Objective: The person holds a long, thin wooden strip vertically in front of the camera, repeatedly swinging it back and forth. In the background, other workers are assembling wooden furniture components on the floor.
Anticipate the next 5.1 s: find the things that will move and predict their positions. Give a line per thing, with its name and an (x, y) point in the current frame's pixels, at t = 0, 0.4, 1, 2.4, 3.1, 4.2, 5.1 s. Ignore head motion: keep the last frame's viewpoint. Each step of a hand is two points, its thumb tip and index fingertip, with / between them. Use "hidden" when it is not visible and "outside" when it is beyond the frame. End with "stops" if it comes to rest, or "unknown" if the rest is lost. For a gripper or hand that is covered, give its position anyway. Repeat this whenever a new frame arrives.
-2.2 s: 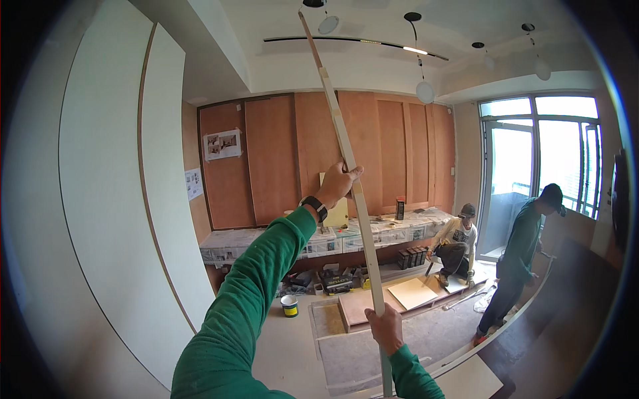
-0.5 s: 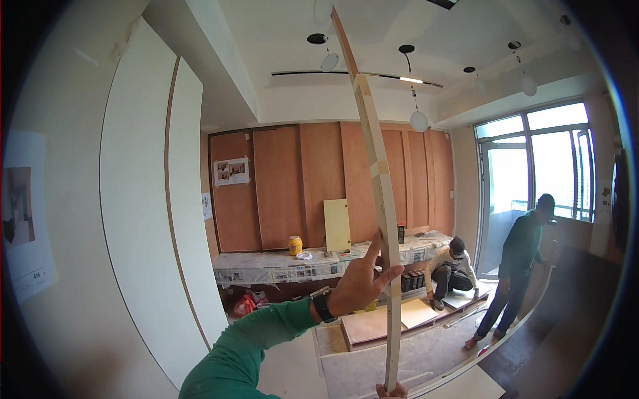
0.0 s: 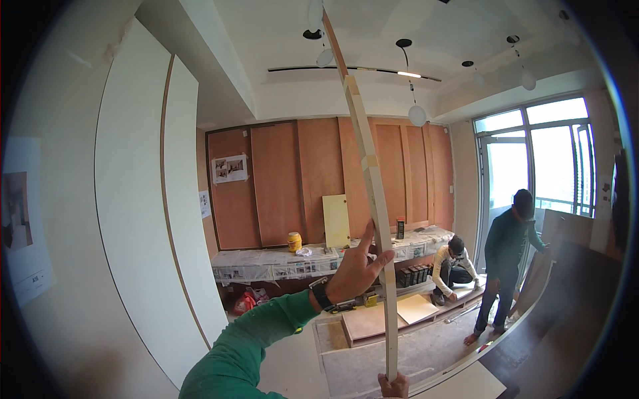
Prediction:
long wooden pole with paint roller: (376, 192) (361, 181) (338, 166) (338, 192) (342, 200) (313, 181) (320, 203)
left hand: (393, 254)/(370, 216) (375, 226)/(357, 200) (351, 189)/(345, 179) (352, 250)/(332, 221) (353, 275)/(332, 239) (328, 208)/(322, 196) (338, 271)/(319, 240)
right hand: (380, 376)/(384, 377) (376, 358)/(381, 360) (359, 315)/(365, 318) (348, 373)/(351, 369) (348, 383)/(351, 378) (334, 344)/(342, 345) (331, 386)/(344, 379)

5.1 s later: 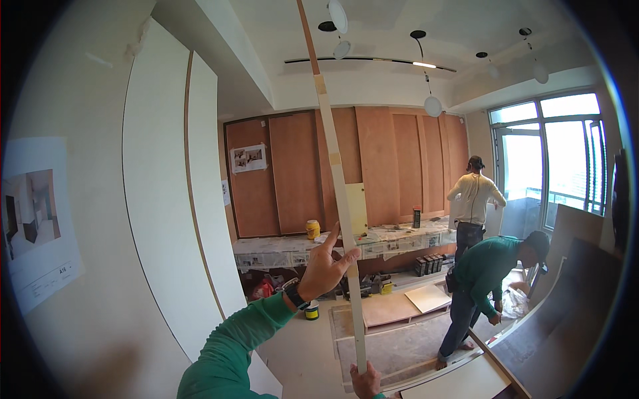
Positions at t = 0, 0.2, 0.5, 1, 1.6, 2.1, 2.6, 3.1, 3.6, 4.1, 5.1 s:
long wooden pole with paint roller: (340, 190) (336, 185) (328, 176) (322, 169) (338, 193) (355, 196) (368, 193) (368, 187) (362, 172) (352, 159) (367, 164)
left hand: (357, 252)/(339, 223) (353, 245)/(336, 218) (343, 223)/(333, 204) (334, 205)/(328, 194) (352, 254)/(330, 225) (367, 256)/(348, 221) (375, 253)/(357, 218) (381, 244)/(361, 212) (375, 213)/(360, 190) (366, 191)/(354, 181) (378, 202)/(366, 186)
right hand: (345, 368)/(358, 362) (343, 364)/(354, 359) (342, 348)/(349, 350) (336, 330)/(343, 332) (347, 366)/(349, 362) (358, 361)/(362, 363) (361, 356)/(366, 356) (368, 350)/(372, 349) (371, 332)/(375, 334) (366, 302)/(372, 305) (375, 313)/(379, 317)

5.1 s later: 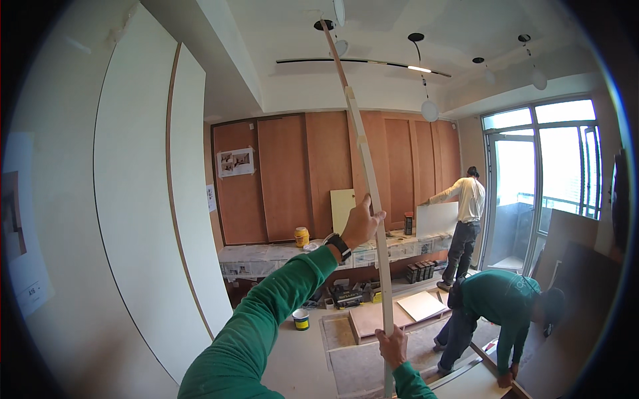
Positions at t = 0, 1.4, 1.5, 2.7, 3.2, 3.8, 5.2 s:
long wooden pole with paint roller: (369, 172) (397, 180) (404, 184) (402, 360) outside outside (371, 387)
left hand: (383, 214)/(368, 196) (415, 234)/(402, 211) (422, 243)/(410, 215) (417, 284)/(413, 286) (394, 374)/(389, 373) (367, 366)/(363, 368) (353, 357)/(353, 363)
right hand: (378, 331)/(382, 335) (397, 348)/(401, 349) (401, 354)/(405, 356) outside unknown

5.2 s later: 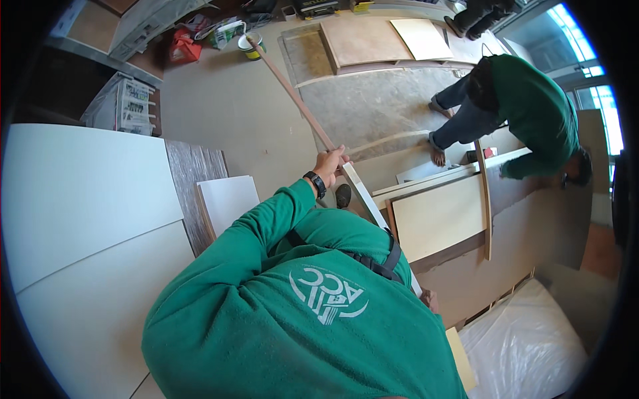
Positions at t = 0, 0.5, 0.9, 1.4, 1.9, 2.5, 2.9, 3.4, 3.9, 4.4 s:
long wooden pole with paint roller: (368, 202) (342, 157) (316, 127) (308, 106) (308, 103) (306, 99) (304, 93) stops
left hand: (342, 146)/(342, 153) (329, 125)/(327, 131) (306, 99)/(306, 104) (297, 85)/(300, 89) (299, 84)/(303, 90) (299, 82)/(302, 89) (296, 76)/(300, 83) stops
right hand: (407, 294)/(412, 289) (395, 253)/(400, 234) (374, 215)/(368, 181) (357, 185)/(353, 147) (351, 184)/(358, 145) (351, 177)/(357, 140) (344, 163)/(349, 126) (346, 166)/(354, 129) (348, 170)/(358, 135) (343, 162)/(351, 127)

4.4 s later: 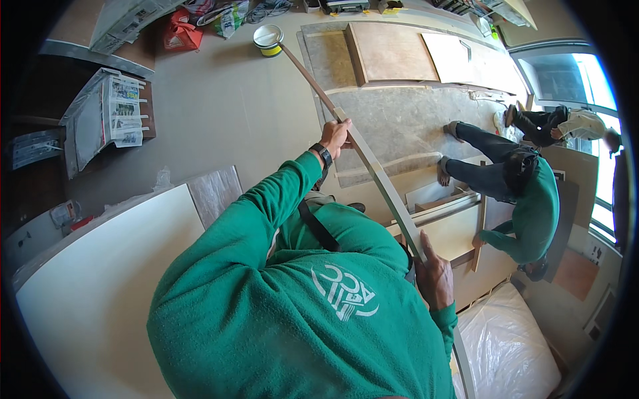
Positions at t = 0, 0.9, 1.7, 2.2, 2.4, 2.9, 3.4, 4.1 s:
long wooden pole with paint roller: (369, 160) (372, 169) (377, 200) (374, 210) (372, 213) (368, 222) (368, 225) (422, 290)
left hand: (349, 119)/(351, 126) (355, 130)/(354, 135) (357, 145)/(355, 147) (350, 145)/(349, 146) (352, 147)/(349, 149) (355, 167)/(347, 167) (362, 182)/(342, 176) (444, 266)/(434, 249)
right hand: (414, 262)/(425, 231) (416, 277)/(428, 247) (413, 307)/(425, 290) (405, 298)/(407, 286) (401, 301)/(403, 290) (398, 303)/(394, 298) (392, 292)/(390, 288) (432, 301)/(435, 294)

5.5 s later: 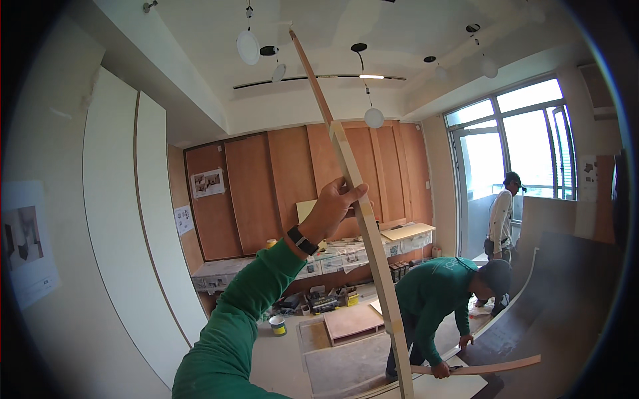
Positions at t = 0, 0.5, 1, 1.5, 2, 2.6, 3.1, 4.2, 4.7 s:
long wooden pole with paint roller: (370, 234) (375, 175) (366, 166) (345, 162) (349, 163) (380, 175) (396, 179) (363, 162) (381, 168)
left hand: (363, 185)/(363, 186) (391, 203)/(388, 197) (387, 208)/(384, 200) (361, 186)/(360, 185) (365, 189)/(363, 187) (413, 230)/(397, 210) (431, 245)/(407, 216) (376, 182)/(375, 182) (406, 213)/(395, 197)
right hand: outside outside (408, 376)/(418, 370) (390, 333)/(399, 337) (394, 337)/(401, 341) (416, 388)/(423, 379) (423, 398)/(434, 391) (404, 316)/(413, 323) (420, 355)/(425, 350)

